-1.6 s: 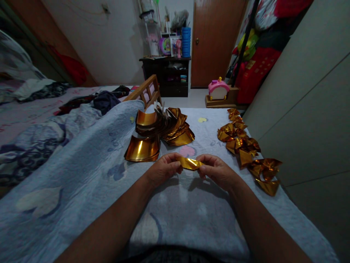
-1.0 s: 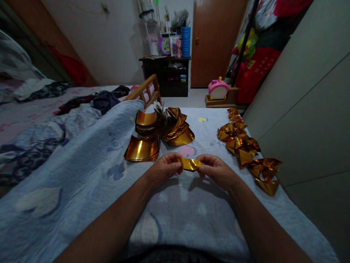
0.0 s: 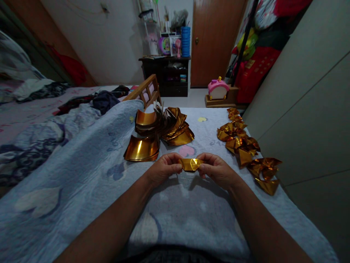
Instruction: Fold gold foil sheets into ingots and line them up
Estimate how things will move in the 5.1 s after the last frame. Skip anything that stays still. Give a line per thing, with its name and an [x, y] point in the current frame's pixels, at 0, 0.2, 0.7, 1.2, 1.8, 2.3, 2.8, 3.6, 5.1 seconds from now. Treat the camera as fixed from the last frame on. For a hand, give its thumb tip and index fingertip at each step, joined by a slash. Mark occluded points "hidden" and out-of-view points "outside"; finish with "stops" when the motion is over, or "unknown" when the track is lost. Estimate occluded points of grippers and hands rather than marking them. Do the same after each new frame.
folded gold foil ingot: [190, 164] [190, 164] [190, 165] [190, 166] [190, 165] [190, 166] [190, 167] [190, 165] [222, 132]
left hand: [183, 167]/[183, 164] [183, 166]/[183, 163] [184, 168]/[183, 164] [183, 167]/[183, 164] [183, 165]/[183, 162] [184, 165]/[181, 165] [182, 166]/[182, 165] [184, 165]/[183, 162] [174, 156]/[177, 150]
right hand: [199, 167]/[197, 165] [198, 168]/[197, 165] [197, 167]/[199, 165] [200, 168]/[199, 166] [199, 167]/[200, 164] [199, 166]/[202, 165] [200, 168]/[201, 166] [199, 164]/[200, 161] [217, 145]/[219, 140]

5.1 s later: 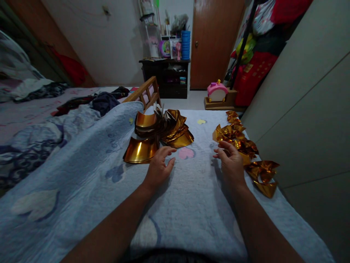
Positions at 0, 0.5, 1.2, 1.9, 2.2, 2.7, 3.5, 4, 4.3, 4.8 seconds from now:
gold foil sheet with white back: [141, 151] [141, 151] [141, 151] [141, 151] [141, 149] [142, 148] [155, 140] [184, 158] [181, 160] [183, 167]
left hand: [173, 158]/[177, 152] [173, 158]/[177, 154] [174, 159]/[177, 156] [159, 150]/[155, 144] [159, 151]/[158, 149] [155, 151]/[155, 154] [160, 147]/[158, 150] [172, 151]/[169, 153] [169, 149]/[166, 148] [172, 153]/[169, 153]
right hand: [216, 147]/[218, 142] [222, 144]/[232, 134] [221, 146]/[237, 135] [214, 150]/[221, 141] [213, 150]/[220, 141] [212, 151]/[219, 141] [210, 152]/[214, 142] [196, 167]/[193, 158] [196, 169]/[195, 170] [199, 171]/[191, 157]

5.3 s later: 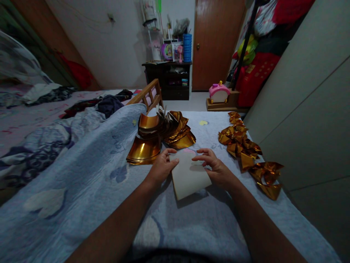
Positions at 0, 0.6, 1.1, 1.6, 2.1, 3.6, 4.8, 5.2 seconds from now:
left hand: [181, 160]/[176, 153] [177, 167]/[183, 159] [181, 178]/[189, 170] [184, 174]/[185, 174] [183, 167]/[182, 163] [183, 168]/[182, 169] [185, 170]/[183, 171] [186, 171]/[183, 171]
right hand: [197, 172]/[192, 162] [198, 174]/[188, 172] [202, 176]/[192, 167] [198, 168]/[197, 172] [196, 166]/[194, 170] [199, 166]/[196, 167] stops

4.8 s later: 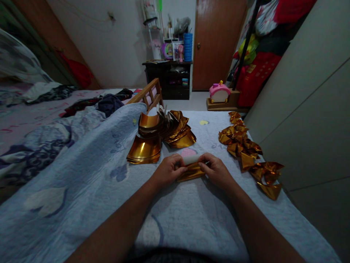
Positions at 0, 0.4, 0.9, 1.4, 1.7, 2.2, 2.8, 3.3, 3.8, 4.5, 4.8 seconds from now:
left hand: [185, 169]/[183, 170] [186, 171]/[183, 171] [185, 164]/[181, 163] [186, 165]/[184, 154] [188, 166]/[185, 156] [188, 165]/[186, 164] [187, 162]/[183, 164] [186, 162]/[184, 164] [185, 161]/[184, 164] [185, 161]/[183, 166] [184, 163]/[185, 168]

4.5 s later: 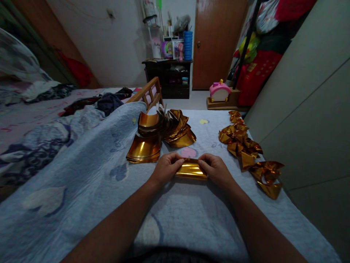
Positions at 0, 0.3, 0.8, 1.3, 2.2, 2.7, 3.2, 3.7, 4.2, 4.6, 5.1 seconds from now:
left hand: [185, 160]/[183, 165] [184, 162]/[185, 167] [185, 162]/[185, 166] [184, 162]/[184, 163] [187, 167]/[189, 165] [186, 170]/[189, 165] [184, 175]/[191, 165] [182, 176]/[192, 166] [181, 176]/[191, 166] stops
right hand: [199, 161]/[198, 166] [199, 162]/[199, 164] [200, 161]/[198, 164] [200, 161]/[196, 162] [201, 162]/[195, 160] [193, 169]/[189, 170] [188, 170]/[189, 169] [183, 172]/[189, 167] [185, 173]/[193, 167] [196, 174]/[203, 163] [205, 175]/[206, 159]

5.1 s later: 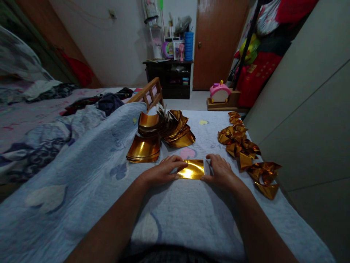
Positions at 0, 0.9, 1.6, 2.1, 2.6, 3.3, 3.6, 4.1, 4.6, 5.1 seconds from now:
gold foil sheet with white back: [190, 169] [190, 169] [188, 164] [189, 157] [189, 165] stops
left hand: [179, 177]/[190, 166] [183, 183]/[190, 167] [185, 170]/[188, 169] [180, 163]/[185, 163] [182, 172]/[182, 174] [182, 169]/[183, 173] [181, 169]/[181, 171] [181, 168]/[180, 171] stops
right hand: [204, 175]/[205, 160] [204, 169]/[201, 160] [194, 169]/[191, 171] [201, 162]/[195, 161] [200, 171]/[195, 172] [197, 169]/[196, 173] [198, 167]/[197, 171] [198, 168]/[200, 170] [198, 167]/[200, 170] [199, 167]/[198, 166]

